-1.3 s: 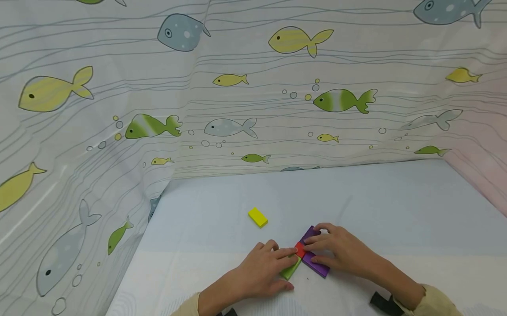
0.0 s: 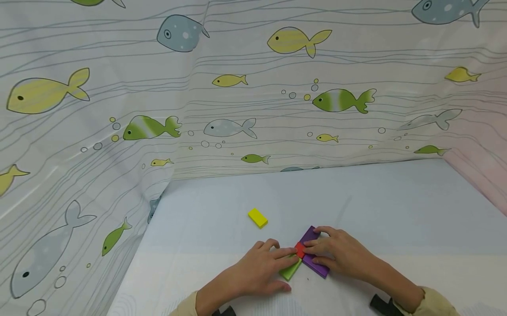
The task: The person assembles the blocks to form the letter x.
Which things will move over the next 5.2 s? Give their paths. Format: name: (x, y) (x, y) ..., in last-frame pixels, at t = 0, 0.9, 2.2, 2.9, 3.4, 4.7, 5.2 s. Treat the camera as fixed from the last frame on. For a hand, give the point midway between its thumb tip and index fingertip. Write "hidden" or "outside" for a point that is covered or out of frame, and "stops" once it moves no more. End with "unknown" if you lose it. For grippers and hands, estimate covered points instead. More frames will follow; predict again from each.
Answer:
yellow rectangular block: (257, 218) (257, 218) (259, 219) (259, 219) (259, 222) (275, 235) (283, 240)
left hand: (292, 275) (269, 241) (257, 227) (256, 225) (257, 227) (273, 240) (281, 245)

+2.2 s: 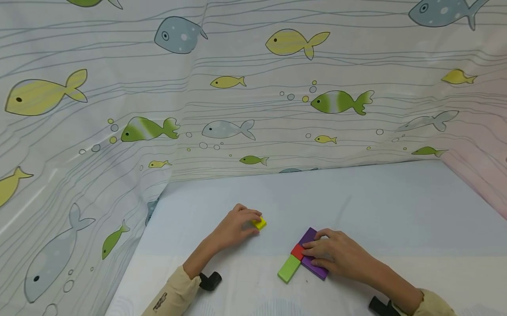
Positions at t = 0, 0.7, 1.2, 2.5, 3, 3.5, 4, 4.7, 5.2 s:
yellow rectangular block: (257, 220) (258, 220) (258, 223) (274, 236) (281, 241) (285, 242) stops
left hand: (255, 229) (255, 226) (256, 228) (272, 242) (279, 247) (284, 247) (284, 247) (285, 248) (286, 257)

